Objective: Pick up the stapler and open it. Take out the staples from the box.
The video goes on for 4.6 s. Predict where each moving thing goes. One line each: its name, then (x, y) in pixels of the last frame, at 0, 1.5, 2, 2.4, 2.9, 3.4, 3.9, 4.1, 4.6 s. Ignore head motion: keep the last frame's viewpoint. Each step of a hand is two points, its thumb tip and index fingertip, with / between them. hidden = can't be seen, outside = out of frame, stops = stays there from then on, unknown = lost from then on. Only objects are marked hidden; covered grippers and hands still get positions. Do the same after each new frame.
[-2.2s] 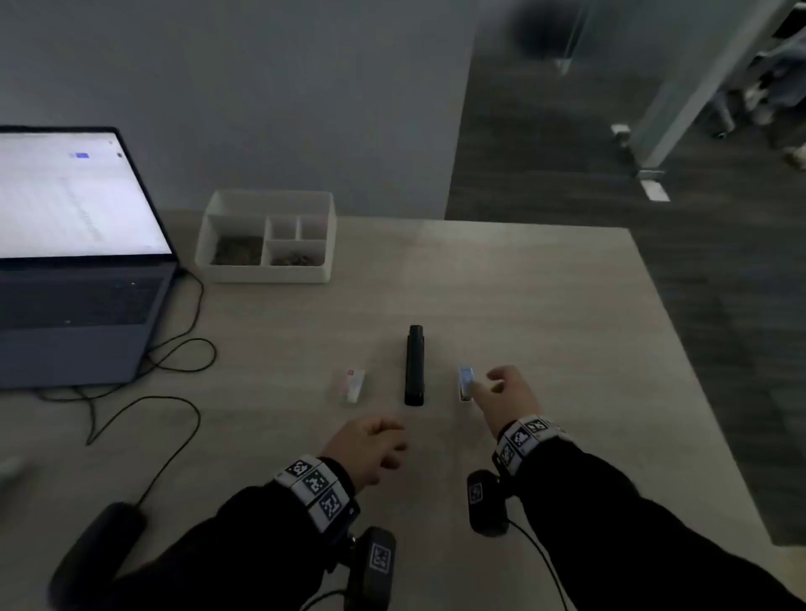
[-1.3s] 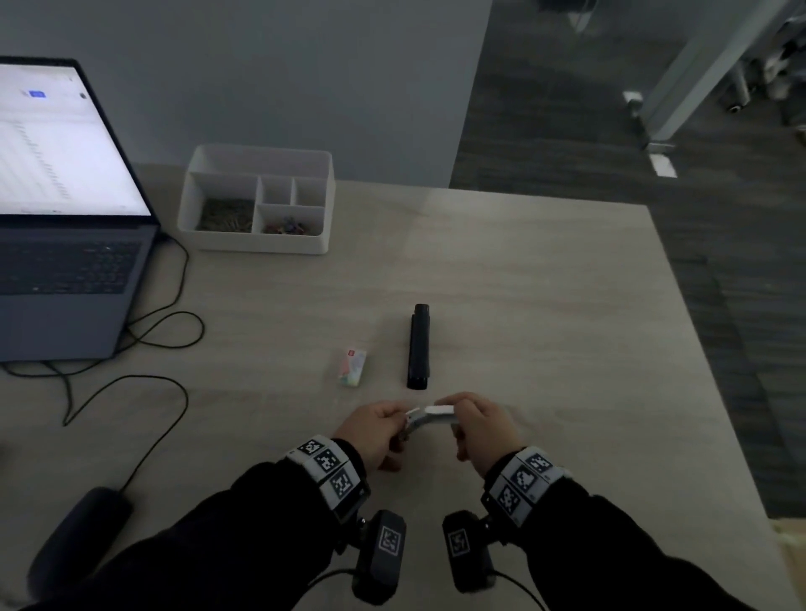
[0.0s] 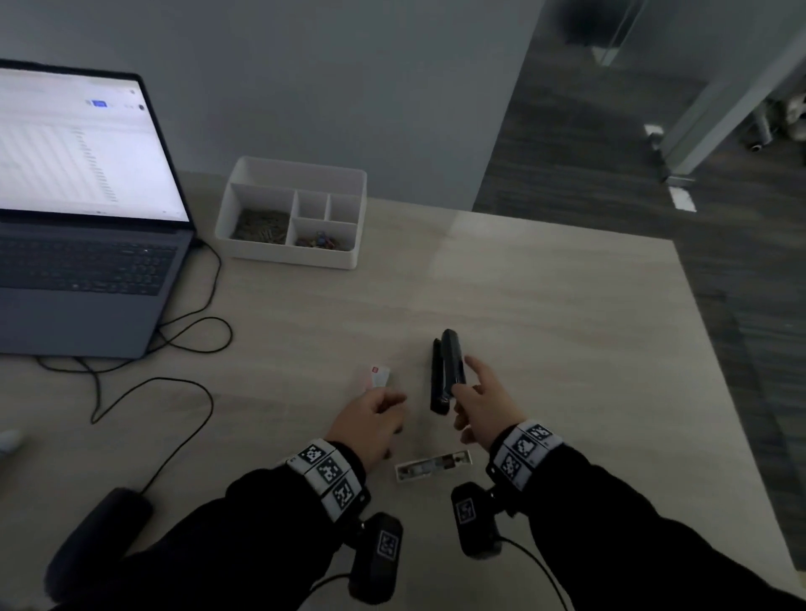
black stapler: (447, 370) (467, 405) (463, 403) (484, 429) stops
white and pink staple box: (377, 378) (377, 378) (377, 378) (378, 376) (407, 404) (426, 436) (424, 446) (421, 446) (409, 447)
left hand: (404, 402)/(409, 394) (411, 421)/(409, 410) (407, 441)/(404, 414) (382, 387)/(363, 389) (406, 422)/(405, 401) (405, 451)/(424, 422) (404, 442)/(419, 434) (409, 437)/(410, 435) (401, 438)/(403, 433)
right hand: (455, 384)/(465, 354) (533, 370)/(503, 393) (525, 398)/(519, 391) (541, 399)/(535, 395) (450, 414)/(451, 400) (441, 435)/(437, 425) (457, 433)/(454, 426) (463, 435)/(456, 426) (418, 440)/(434, 437)

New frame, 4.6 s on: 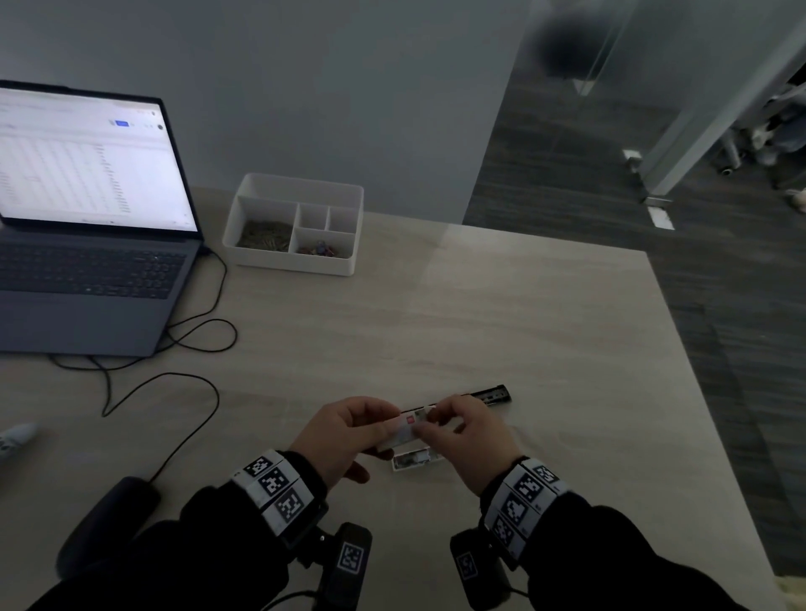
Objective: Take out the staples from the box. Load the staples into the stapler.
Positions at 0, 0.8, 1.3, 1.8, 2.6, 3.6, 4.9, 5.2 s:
black stapler: (485, 397) (485, 397) (485, 397) (485, 397) (485, 397) (485, 397) (485, 397) (441, 403)
white and pink staple box: (405, 427) (411, 432) (404, 423) (406, 430) (350, 415) (327, 408) stops
left hand: (398, 421)/(400, 416) (401, 425)/(404, 420) (393, 414)/(394, 410) (396, 422)/(399, 418) (351, 407)/(346, 404) (426, 424)/(439, 427) (408, 418)/(397, 433) (396, 427)/(390, 407)
right hand: (414, 423)/(428, 421) (427, 423)/(436, 428) (441, 412)/(453, 413) (429, 424)/(440, 425) (426, 418)/(440, 422) (427, 428)/(436, 423) (434, 420)/(435, 427) (439, 406)/(443, 418)

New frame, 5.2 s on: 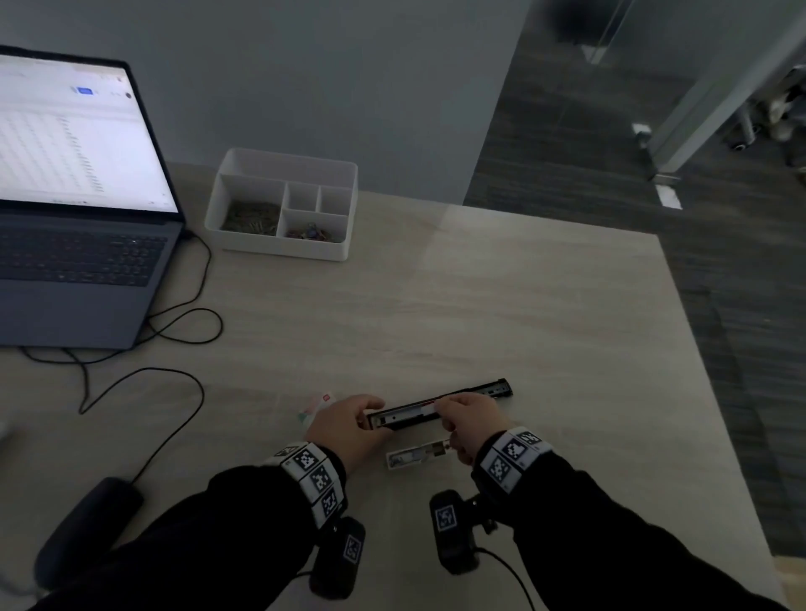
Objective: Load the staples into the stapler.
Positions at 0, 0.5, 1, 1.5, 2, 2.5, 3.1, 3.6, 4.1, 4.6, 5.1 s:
black stapler: (438, 404) (431, 406) (429, 406) (477, 388) (477, 388) (477, 388) (477, 388) (428, 407) stops
strip of staples: (426, 409) (418, 409) (413, 412) (401, 409) hidden hidden (404, 410) stops
left hand: (391, 426)/(385, 404) (384, 428)/(384, 411) (386, 429)/(386, 415) (365, 416)/(378, 402) (384, 420)/(407, 414) (397, 410)/(404, 408) (398, 402)/(407, 410) (379, 422)/(376, 407) (383, 433)/(382, 417) stops
right hand: (436, 403)/(441, 417) (431, 404)/(439, 415) (422, 407)/(431, 424) (407, 409)/(404, 405) (398, 419)/(391, 416) (407, 410)/(408, 413) (408, 406)/(412, 412) (428, 402)/(432, 414) (428, 402)/(431, 413) (426, 404)/(428, 413) (420, 406)/(424, 416)

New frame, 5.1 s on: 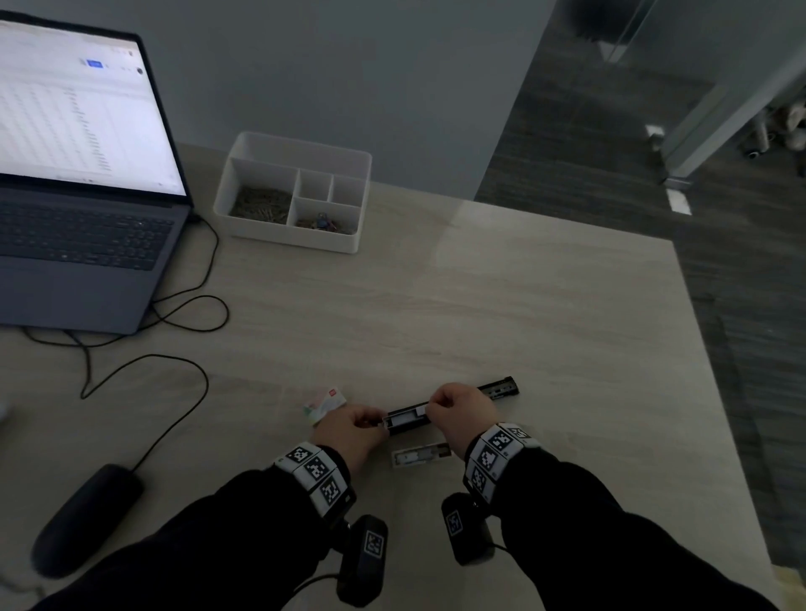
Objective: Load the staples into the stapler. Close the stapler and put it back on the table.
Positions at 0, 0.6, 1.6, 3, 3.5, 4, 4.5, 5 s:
left hand: (386, 428)/(385, 415) (387, 420)/(386, 413) (419, 454)/(423, 451) (403, 457)/(403, 452) (403, 458)/(401, 452) (402, 458)/(403, 451) (392, 463)/(391, 454) (375, 456)/(374, 452)
right hand: (428, 406)/(432, 415) (423, 407)/(427, 415) (429, 451)/(429, 455) (431, 445)/(431, 461) (425, 448)/(426, 472) (451, 439)/(454, 446) (397, 458)/(396, 453) (436, 436)/(437, 428)

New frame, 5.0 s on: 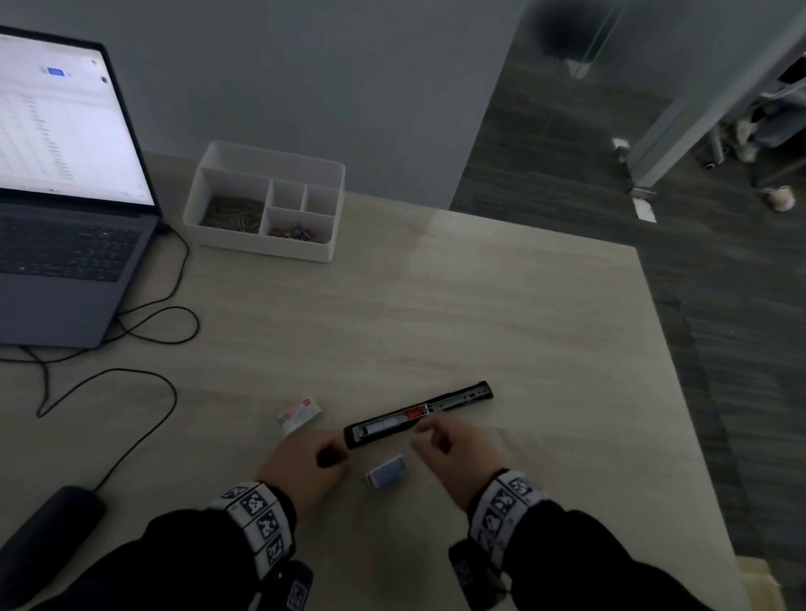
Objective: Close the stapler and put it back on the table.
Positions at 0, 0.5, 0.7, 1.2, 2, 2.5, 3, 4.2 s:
black stapler: (419, 412) (422, 413) (426, 414) (367, 435) (392, 430) (398, 396) (387, 378) (398, 384)
small blue and white stapler: (385, 472) (385, 472) (385, 472) (385, 472) (381, 479) (445, 438) (455, 402) (439, 401)
left hand: (350, 464)/(348, 461) (365, 431)/(368, 418) (364, 431)/(367, 420) (373, 442)/(362, 448) (378, 439)/(362, 442) (398, 410)/(381, 427) (348, 402)/(338, 397) (401, 392)/(380, 406)
right hand: (411, 441)/(411, 433) (475, 408)/(463, 391) (475, 410)/(476, 384) (377, 435)/(365, 422) (385, 489)/(384, 473) (429, 447)/(434, 435) (444, 406)/(446, 392) (440, 412)/(434, 387)

